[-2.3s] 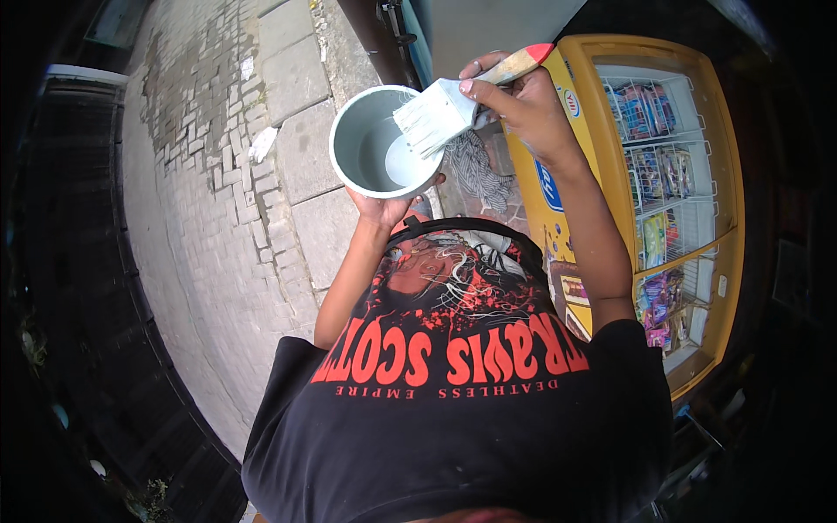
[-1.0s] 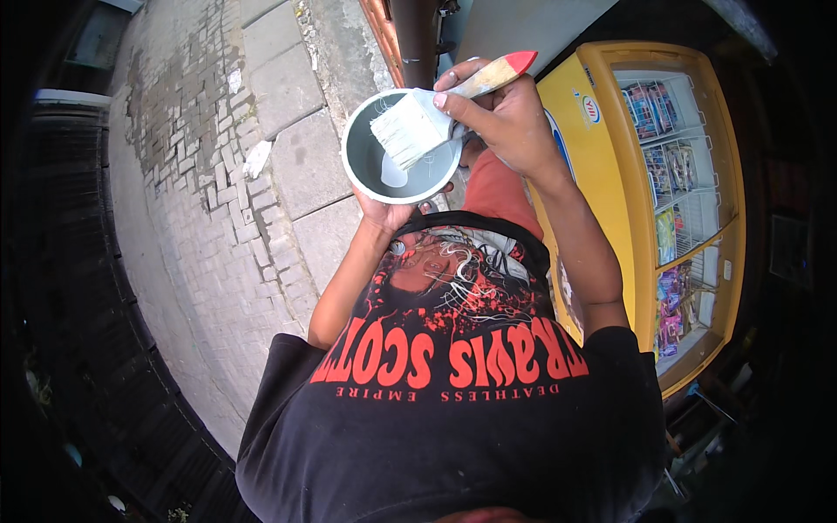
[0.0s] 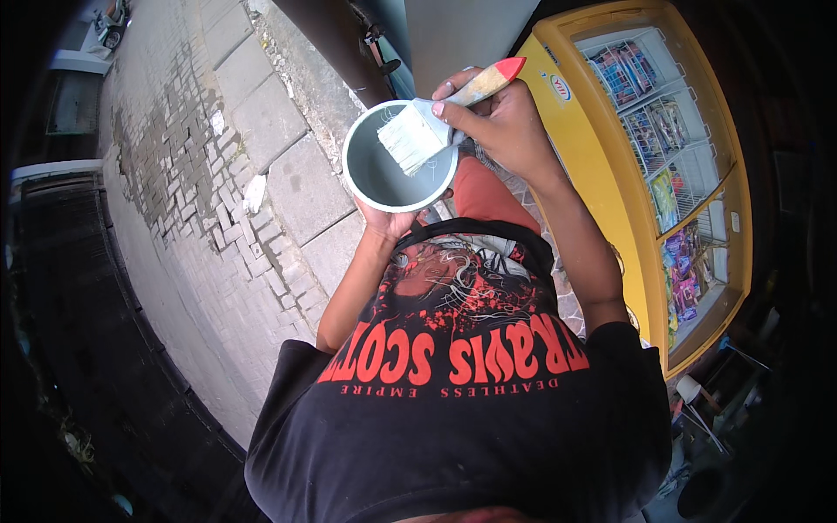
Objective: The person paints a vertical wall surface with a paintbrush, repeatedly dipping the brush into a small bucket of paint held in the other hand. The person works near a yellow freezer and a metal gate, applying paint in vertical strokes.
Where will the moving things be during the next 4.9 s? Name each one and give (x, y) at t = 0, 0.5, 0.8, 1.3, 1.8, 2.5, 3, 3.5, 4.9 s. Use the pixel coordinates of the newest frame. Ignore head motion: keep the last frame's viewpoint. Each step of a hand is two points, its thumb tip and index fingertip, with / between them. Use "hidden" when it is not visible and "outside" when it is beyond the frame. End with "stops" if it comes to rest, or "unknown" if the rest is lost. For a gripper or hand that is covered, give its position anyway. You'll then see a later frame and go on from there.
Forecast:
small round paint bucket: (399, 158) (396, 164) (394, 168) (431, 157) (443, 159) (436, 170) (421, 177) (410, 177) (305, 169)
paintbrush with red-tipped wooden handle: (442, 116) (471, 122) (473, 135) (517, 110) (529, 119) (521, 127) (508, 130) (505, 126) (446, 68)
left hand: (359, 157)/(407, 135) (358, 164)/(402, 139) (352, 177)/(397, 147) (383, 176)/(428, 137) (396, 176)/(435, 141) (390, 189)/(434, 148) (378, 201)/(418, 157) (372, 201)/(413, 160) (283, 164)/(330, 139)
right hand: (437, 110)/(438, 99) (473, 113)/(475, 104) (482, 122)/(481, 115) (531, 96)/(526, 89) (539, 108)/(534, 100) (533, 117)/(528, 109) (522, 120)/(515, 113) (517, 117)/(512, 108) (447, 64)/(454, 65)

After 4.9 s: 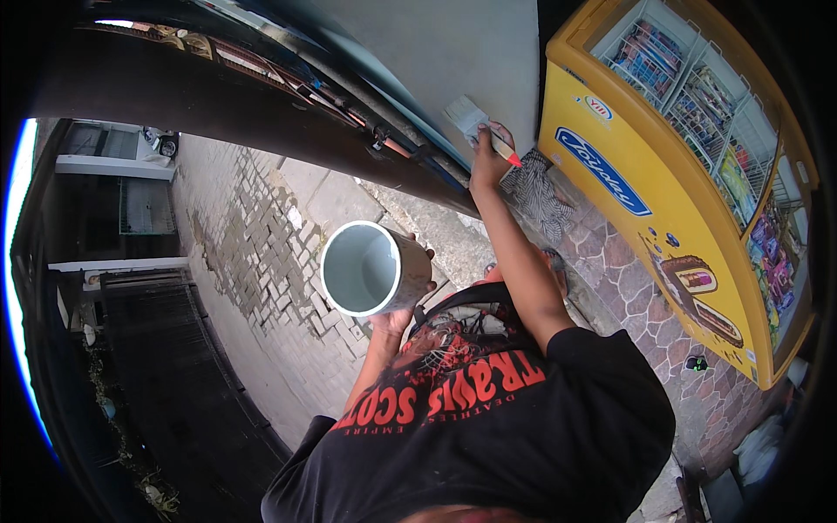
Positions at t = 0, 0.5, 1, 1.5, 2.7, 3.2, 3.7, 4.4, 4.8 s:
small round paint bucket: (373, 269) (371, 262) (362, 262) (357, 265) (353, 264) (350, 268) stops
paintbrush with red-tipped wooden handle: (481, 129) (437, 13) (485, 145) (418, 45) (475, 90) (486, 126) (430, 41) (428, 24) (492, 131)
left hand: (350, 269)/(389, 236) (351, 262)/(384, 230) (341, 264)/(376, 232) (338, 269)/(368, 235) (336, 266)/(364, 234) (334, 270)/(359, 236) (334, 275)/(358, 241) (330, 282)/(352, 250) (330, 278)/(354, 243)
right hand: (481, 126)/(488, 123) (419, 15)/(422, 8) (478, 130)/(481, 126) (421, 50)/(428, 42) (471, 88)/(474, 82) (482, 118)/(488, 113) (438, 60)/(447, 46) (431, 37)/(438, 24) (489, 121)/(488, 119)

